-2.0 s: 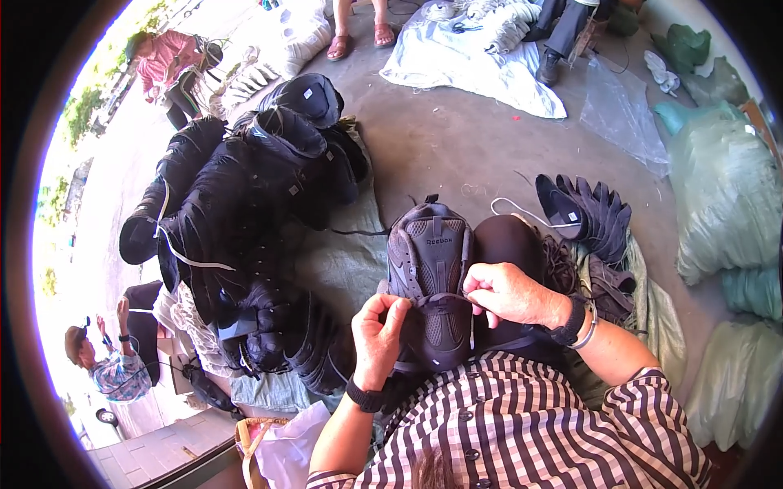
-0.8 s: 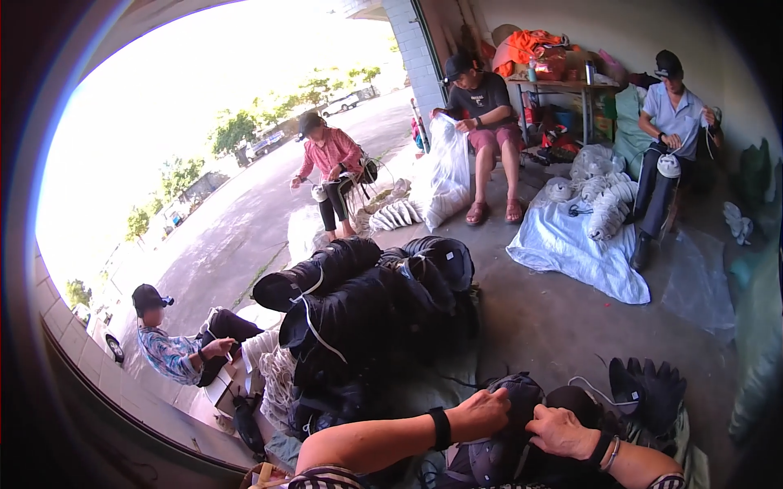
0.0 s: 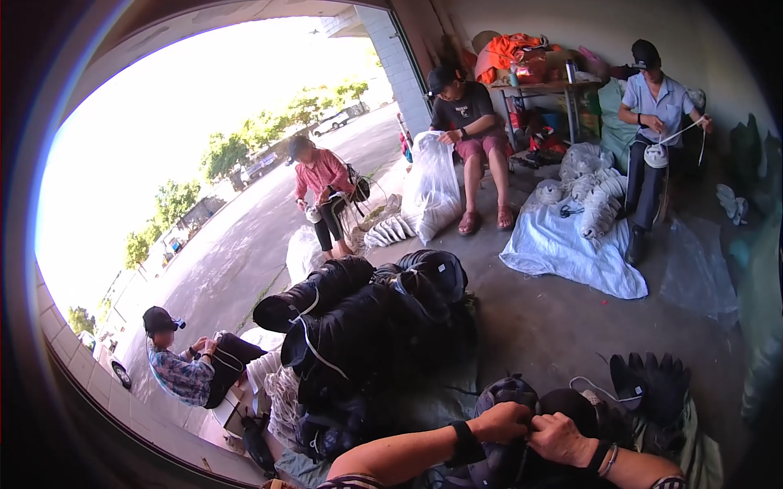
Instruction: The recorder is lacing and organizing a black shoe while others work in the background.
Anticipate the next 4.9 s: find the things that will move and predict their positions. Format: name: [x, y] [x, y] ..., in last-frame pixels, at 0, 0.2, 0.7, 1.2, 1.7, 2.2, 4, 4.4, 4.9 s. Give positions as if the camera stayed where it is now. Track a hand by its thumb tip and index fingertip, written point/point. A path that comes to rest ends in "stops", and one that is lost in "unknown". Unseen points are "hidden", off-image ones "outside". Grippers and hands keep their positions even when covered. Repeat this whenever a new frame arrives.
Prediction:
black shoelace: [529, 428] [530, 428] [513, 419] [467, 413] [502, 432] [507, 438] [517, 429] [501, 434] [495, 432]
left hand: [527, 427]/[529, 423] [521, 435]/[514, 433] [506, 395]/[506, 395] [370, 359]/[371, 360] [320, 365]/[322, 364] [485, 440]/[485, 433] [488, 437]/[485, 430] [470, 440]/[465, 436] [421, 402]/[419, 403]
right hand: [528, 444]/[533, 441] [529, 442]/[536, 440] [528, 443]/[526, 435] [616, 375]/[612, 385] [701, 349]/[696, 349] [529, 477]/[531, 473] [581, 400]/[579, 402] [520, 436]/[524, 440] [532, 448]/[532, 446]

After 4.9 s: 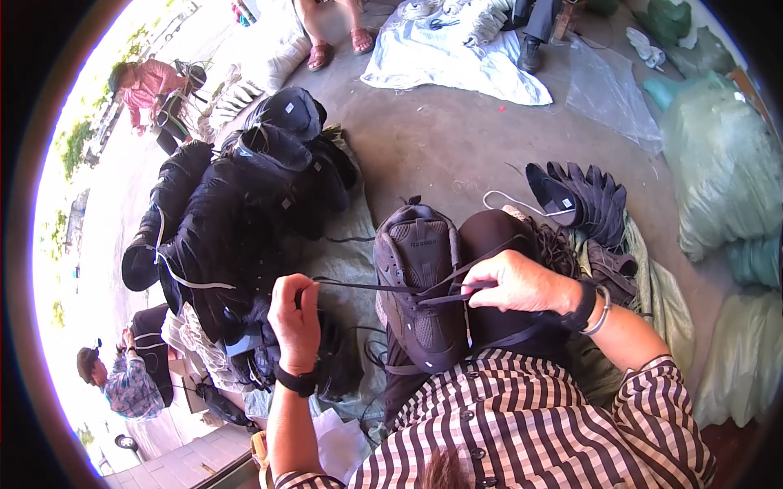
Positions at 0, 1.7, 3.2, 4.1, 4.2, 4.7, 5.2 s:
black shoe: [423, 286] [422, 286] [404, 289] [412, 309] [425, 286] stops
black shoelace: [416, 291] [432, 301] [403, 272] [397, 271] [364, 264] [414, 287] [429, 286]
left hand: [309, 284]/[307, 286] [392, 304]/[392, 309] [383, 306]/[384, 290] [385, 249]/[390, 257] [390, 261]/[401, 260] [200, 287]/[206, 275] [378, 332]/[383, 319]
right hand: [473, 301]/[472, 297] [466, 284]/[475, 285] [432, 283]/[436, 278] [404, 282]/[406, 299] [414, 290]/[416, 309] [659, 170]/[653, 167] [480, 243]/[475, 250]

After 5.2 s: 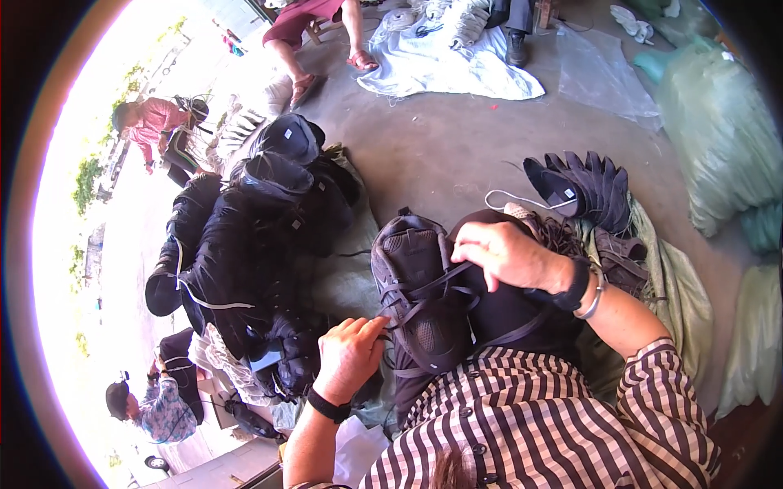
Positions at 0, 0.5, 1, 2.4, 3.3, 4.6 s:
black shoelace: [425, 291] [427, 282] [440, 282] [403, 287] [434, 283] [425, 296]
left hand: [382, 338]/[386, 325] [385, 278]/[377, 284] [400, 308]/[392, 306] [285, 286]/[283, 278] [342, 303]/[356, 316] [398, 305]/[387, 302]
right hand: [468, 245]/[465, 252] [486, 237]/[487, 235] [552, 202]/[550, 206] [461, 273]/[458, 273] [547, 224]/[543, 227] [457, 282]/[463, 278]

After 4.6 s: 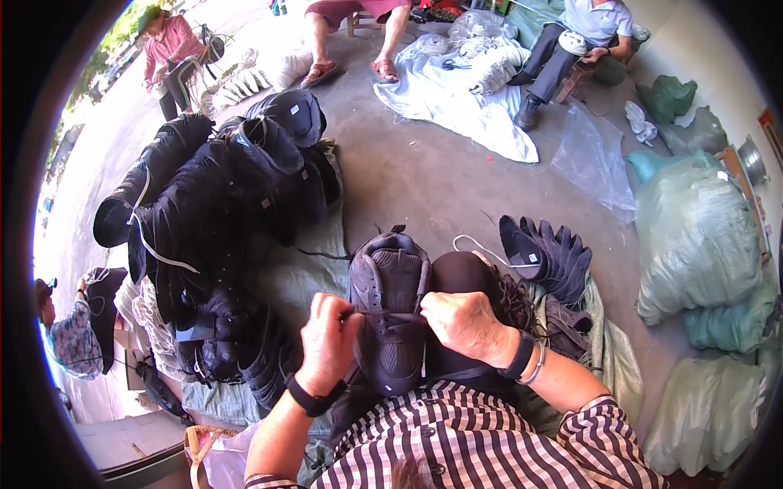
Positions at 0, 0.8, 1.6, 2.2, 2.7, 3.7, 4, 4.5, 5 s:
black shoelace: [391, 315] [395, 315] [397, 312] [396, 314] [398, 304] [407, 291] [397, 312] [398, 293] [399, 292]
left hand: [361, 318]/[351, 312] [371, 315]/[364, 316] [372, 303]/[362, 305] [372, 320]/[365, 304] [390, 299]/[387, 298] [393, 300]/[406, 291] [425, 381]/[440, 370] [367, 299]/[376, 295] [364, 294]/[366, 289]
right hand: [427, 310]/[434, 308] [432, 308]/[432, 304] [435, 308]/[430, 303] [422, 306]/[422, 298] [429, 304]/[424, 298] [426, 278]/[413, 276] [420, 280]/[409, 284] [413, 280]/[405, 288] [414, 283]/[406, 290]

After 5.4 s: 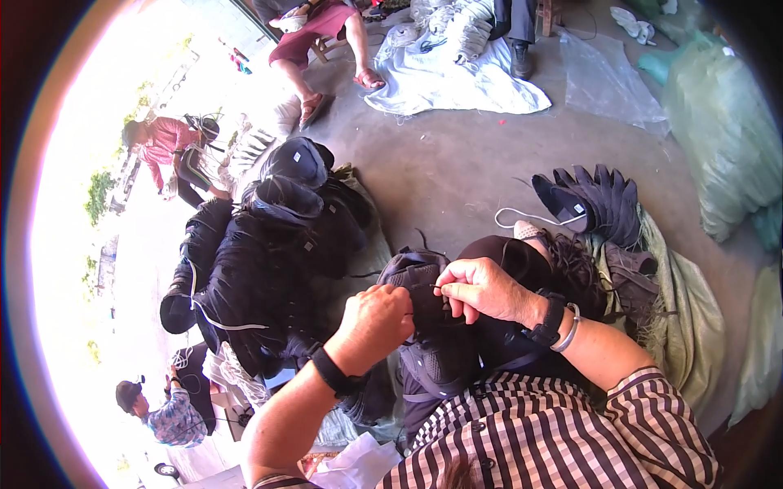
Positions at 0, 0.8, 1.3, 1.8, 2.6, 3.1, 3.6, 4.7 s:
black shoelace: [432, 300] [437, 300] [438, 299] [435, 296] [448, 291] [450, 277] [459, 308] [430, 307]
left hand: [406, 316]/[406, 309] [420, 313]/[424, 302] [407, 316]/[408, 308] [415, 314]/[416, 308] [435, 303]/[436, 299] [434, 307]/[432, 300] [497, 334]/[495, 330] [416, 310]/[404, 307]
right hand: [444, 289]/[440, 297] [444, 289]/[445, 296] [445, 284]/[444, 292] [446, 277]/[440, 285] [462, 260]/[453, 265] [464, 261]/[454, 266] [454, 281]/[455, 284] [451, 298]/[455, 293]

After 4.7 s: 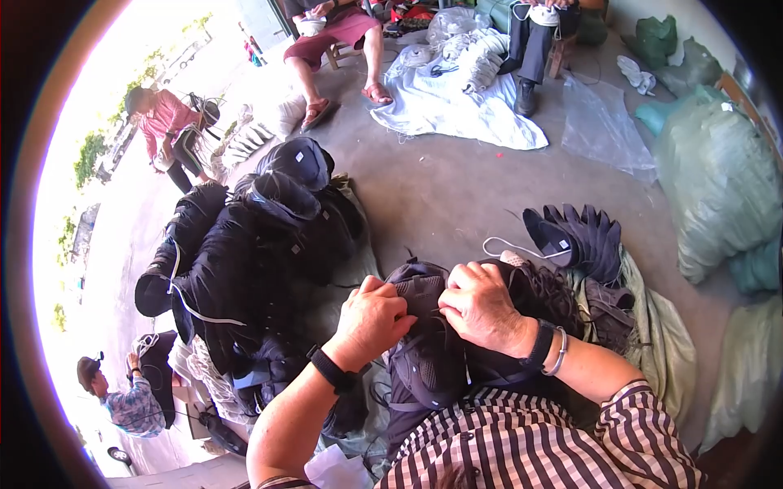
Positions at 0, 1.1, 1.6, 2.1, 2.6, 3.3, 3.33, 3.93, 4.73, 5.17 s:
black shoelace: [426, 320] [429, 321] [431, 321] [430, 322] [430, 321] [453, 319] [454, 318] [458, 317] [421, 324] [418, 324]
left hand: [411, 322]/[399, 318] [414, 324]/[408, 320] [415, 324]/[410, 320] [413, 324]/[408, 321] [412, 327]/[407, 324] [408, 334]/[414, 326] [408, 333]/[414, 325] [411, 328]/[414, 324] [406, 328]/[403, 319] [405, 322]/[405, 316]
right hand: [447, 313]/[452, 309] [444, 314]/[449, 307] [446, 312]/[447, 307] [447, 319]/[446, 314] [443, 315]/[443, 310] [482, 297]/[482, 294] [485, 299]/[485, 297] [492, 330]/[490, 330] [442, 340]/[435, 317] [442, 325]/[427, 317]

